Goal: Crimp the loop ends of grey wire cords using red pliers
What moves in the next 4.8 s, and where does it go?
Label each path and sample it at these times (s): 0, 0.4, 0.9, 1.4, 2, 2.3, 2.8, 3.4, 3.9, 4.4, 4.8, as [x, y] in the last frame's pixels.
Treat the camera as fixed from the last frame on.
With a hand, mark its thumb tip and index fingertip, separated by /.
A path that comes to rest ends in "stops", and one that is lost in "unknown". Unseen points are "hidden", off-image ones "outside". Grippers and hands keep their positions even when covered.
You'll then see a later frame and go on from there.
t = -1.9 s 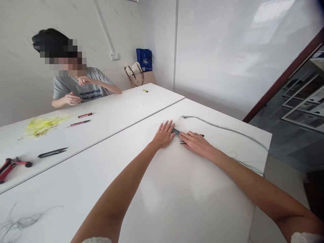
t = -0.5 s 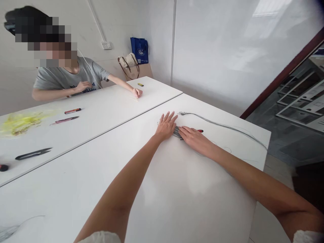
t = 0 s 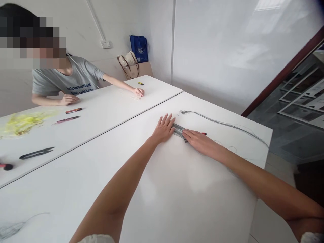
small red-handled pliers: [202, 134] [202, 134] [199, 134] [198, 133] [198, 134] [199, 132] [199, 133] [199, 136] [202, 135] [206, 134] [196, 133]
left hand: [175, 127]/[175, 119] [174, 134]/[177, 127] [176, 135]/[177, 126] [174, 132]/[174, 126] [175, 132]/[175, 125] [175, 132]/[174, 123] [180, 132]/[178, 122] [179, 130]/[178, 122] stops

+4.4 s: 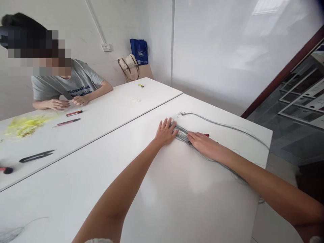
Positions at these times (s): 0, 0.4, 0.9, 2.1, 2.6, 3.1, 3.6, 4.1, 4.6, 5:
bundle of grey wire cords: [183, 134] [182, 131] [183, 132] [194, 148] [196, 150] [200, 152] [201, 153] [204, 152] stops
small red-handled pliers: [206, 136] [196, 135] hidden [200, 133] [201, 134] [203, 132] [205, 133] [208, 131] [206, 129] [207, 131]
right hand: [192, 145]/[183, 137] [189, 144]/[176, 139] unknown

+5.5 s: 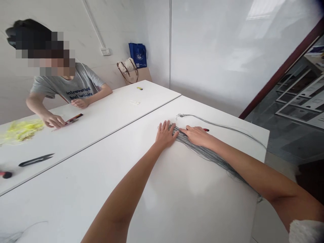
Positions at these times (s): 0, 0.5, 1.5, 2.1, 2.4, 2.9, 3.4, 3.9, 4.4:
bundle of grey wire cords: [205, 153] [205, 152] [206, 155] [206, 157] [183, 134] [180, 134] [208, 150] [206, 149] [210, 150]
small red-handled pliers: [206, 130] [204, 128] [207, 132] [204, 134] [205, 137] [205, 135] [205, 125] [199, 123] [192, 127]
left hand: [178, 131]/[175, 124] [177, 131]/[174, 124] [177, 137]/[175, 128] [178, 138]/[175, 129] [177, 138]/[174, 128] [177, 137]/[173, 126] [184, 150]/[181, 139] [179, 144]/[177, 138] [179, 144]/[180, 135]
right hand: [190, 134]/[181, 130] [191, 134]/[180, 130] [195, 138]/[182, 134] [192, 141]/[179, 138] [192, 147]/[178, 144] [195, 144]/[179, 139] [193, 129]/[183, 125] [186, 128]/[176, 126] [195, 127]/[188, 125]

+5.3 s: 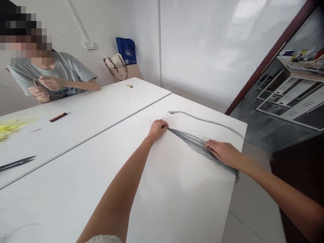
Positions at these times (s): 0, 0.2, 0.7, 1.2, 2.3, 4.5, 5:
bundle of grey wire cords: [196, 144] [198, 144] [200, 140] [188, 150] [185, 140] [188, 144] [180, 136]
small red-handled pliers: [218, 138] [228, 142] [264, 160] [226, 159] [214, 144] [227, 152] [210, 142]
left hand: [164, 127]/[168, 129] [164, 126]/[168, 128] [165, 126]/[168, 128] [165, 125]/[168, 128] [163, 125]/[164, 127] [160, 124]/[161, 125] [160, 124]/[161, 124]
right hand: [210, 147]/[207, 149] [203, 137]/[203, 137] [227, 154]/[230, 158] [202, 163]/[199, 161] [194, 148]/[193, 150] [212, 156]/[195, 150] [194, 146]/[184, 145]

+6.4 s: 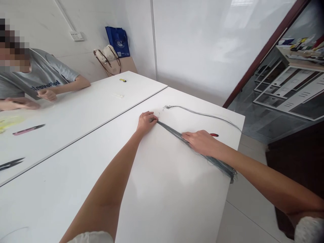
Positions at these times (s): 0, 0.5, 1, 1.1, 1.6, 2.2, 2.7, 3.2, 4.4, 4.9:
bundle of grey wire cords: [181, 137] [170, 130] [194, 148] [194, 149] [189, 145] [194, 146] [193, 138] [195, 138] [192, 137] [192, 139]
small red-handled pliers: [213, 135] [200, 136] [199, 131] [198, 130] [182, 124] [194, 126] [234, 146] hidden [230, 144] [208, 140]
right hand: [194, 140]/[184, 138] [181, 138]/[172, 138] unknown

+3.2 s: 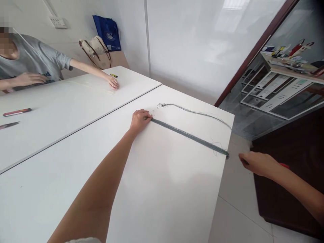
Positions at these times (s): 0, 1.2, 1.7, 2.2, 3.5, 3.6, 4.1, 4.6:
bundle of grey wire cords: [189, 136] [186, 135] [186, 137] [174, 131] [186, 137] [186, 137] [163, 127] [186, 136]
small red-handled pliers: hidden [222, 141] [202, 138] [202, 134] [237, 146] [228, 143] [190, 129] [222, 143]

